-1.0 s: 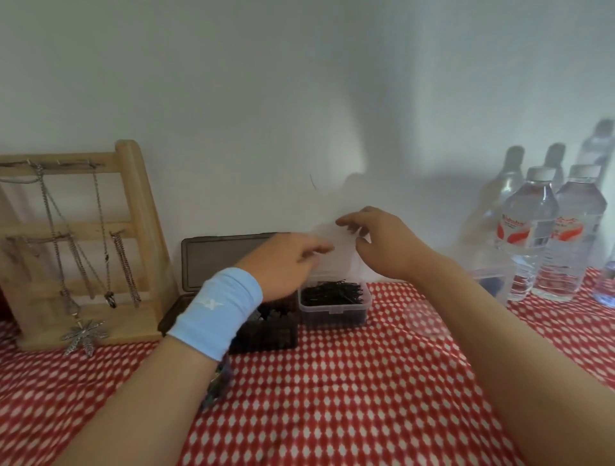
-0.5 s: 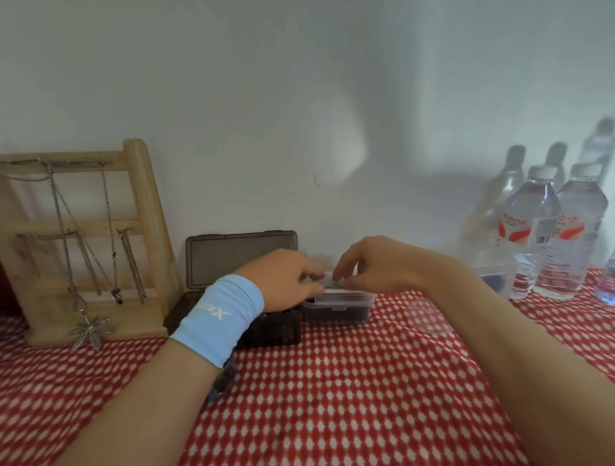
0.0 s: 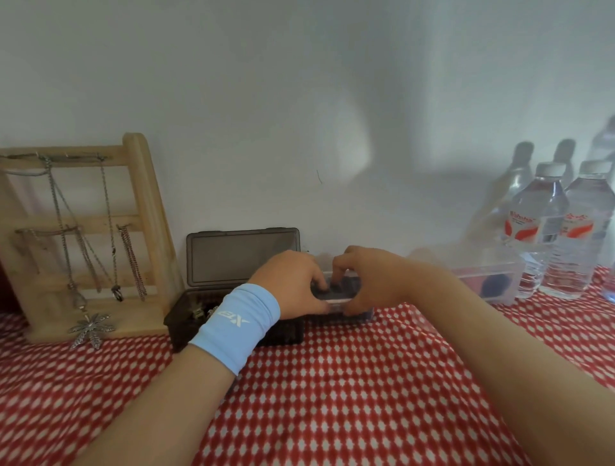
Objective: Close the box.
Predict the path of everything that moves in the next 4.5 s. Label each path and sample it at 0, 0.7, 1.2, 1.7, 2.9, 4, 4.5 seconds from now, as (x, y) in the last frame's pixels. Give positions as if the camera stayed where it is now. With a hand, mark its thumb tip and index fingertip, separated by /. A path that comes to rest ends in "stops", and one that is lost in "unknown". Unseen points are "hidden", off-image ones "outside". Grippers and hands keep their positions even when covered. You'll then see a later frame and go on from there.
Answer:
small clear hairpin box: (338, 300) (333, 314) (333, 314) (333, 314) (329, 294) stops
dark plastic hinged box: (240, 309) (234, 308) (206, 322) (196, 329) (213, 316) stops
round clear jar lid: hidden hidden hidden hidden hidden (386, 294) (314, 312)
left hand: (334, 304)/(328, 289) (258, 246)/(257, 222) (234, 283)/(232, 295) (206, 321)/(237, 302) (250, 316)/(247, 309) (304, 279)/(314, 270) (299, 299)/(299, 287)
right hand: (339, 310)/(332, 284) (303, 254)/(304, 232) (265, 291)/(260, 289) (274, 331)/(257, 292) (328, 299)/(316, 263) (372, 316)/(353, 266) (306, 339)/(302, 271)

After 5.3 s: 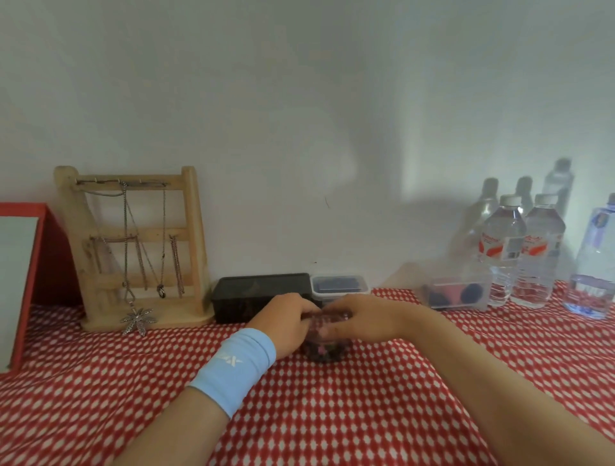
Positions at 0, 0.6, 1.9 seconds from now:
round clear jar of colorful clips: (326, 343) (324, 344) (327, 279)
round clear jar lid: (327, 320) (323, 325) (327, 266)
left hand: (319, 315)/(328, 314) (325, 336)/(331, 322) (304, 293)/(299, 275)
right hand: (315, 333)/(314, 315) (324, 353)/(315, 321) (320, 278)/(330, 250)

